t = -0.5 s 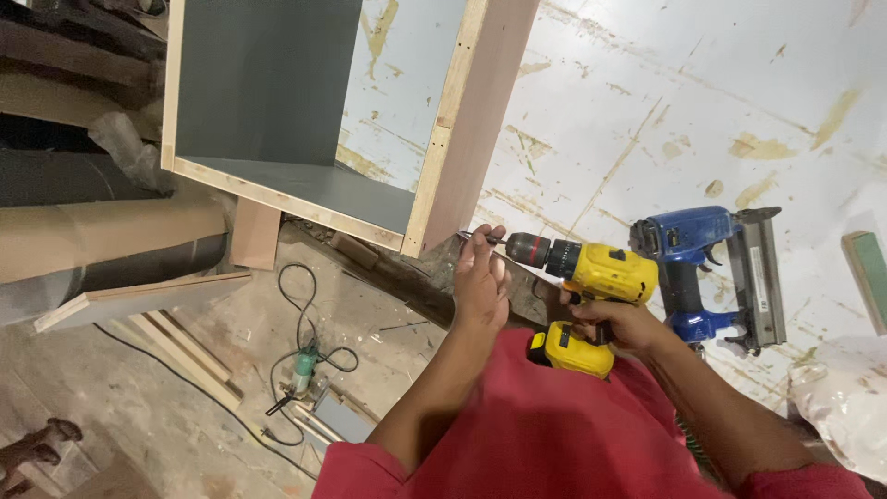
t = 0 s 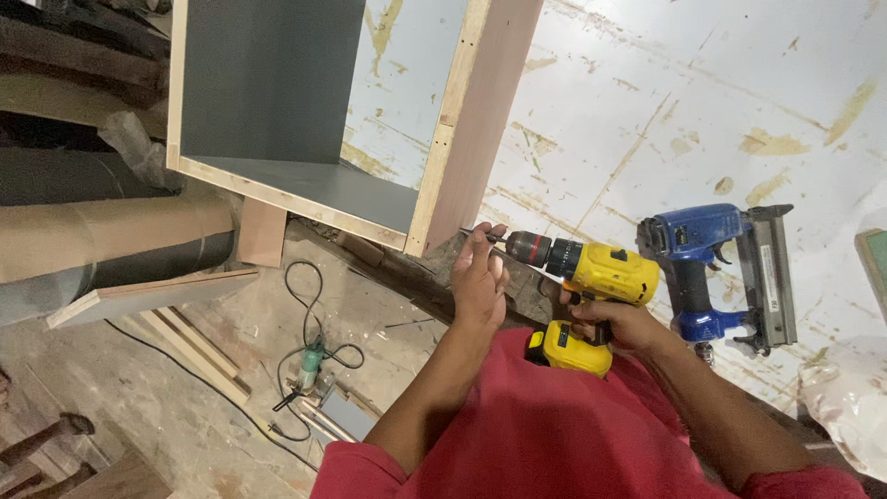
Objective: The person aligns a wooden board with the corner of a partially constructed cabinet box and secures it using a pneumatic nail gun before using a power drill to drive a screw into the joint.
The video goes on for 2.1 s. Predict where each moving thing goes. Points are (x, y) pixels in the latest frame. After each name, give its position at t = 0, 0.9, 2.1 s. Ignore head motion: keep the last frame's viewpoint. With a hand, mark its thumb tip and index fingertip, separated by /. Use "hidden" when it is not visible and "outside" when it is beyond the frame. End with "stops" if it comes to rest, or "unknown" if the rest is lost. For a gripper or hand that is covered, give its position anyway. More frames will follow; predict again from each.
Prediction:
left hand: (477, 239)/(490, 231) (476, 238)/(492, 232) (336, 224)/(333, 191)
right hand: (572, 316)/(566, 306) (561, 313)/(577, 325) (560, 318)/(573, 325)

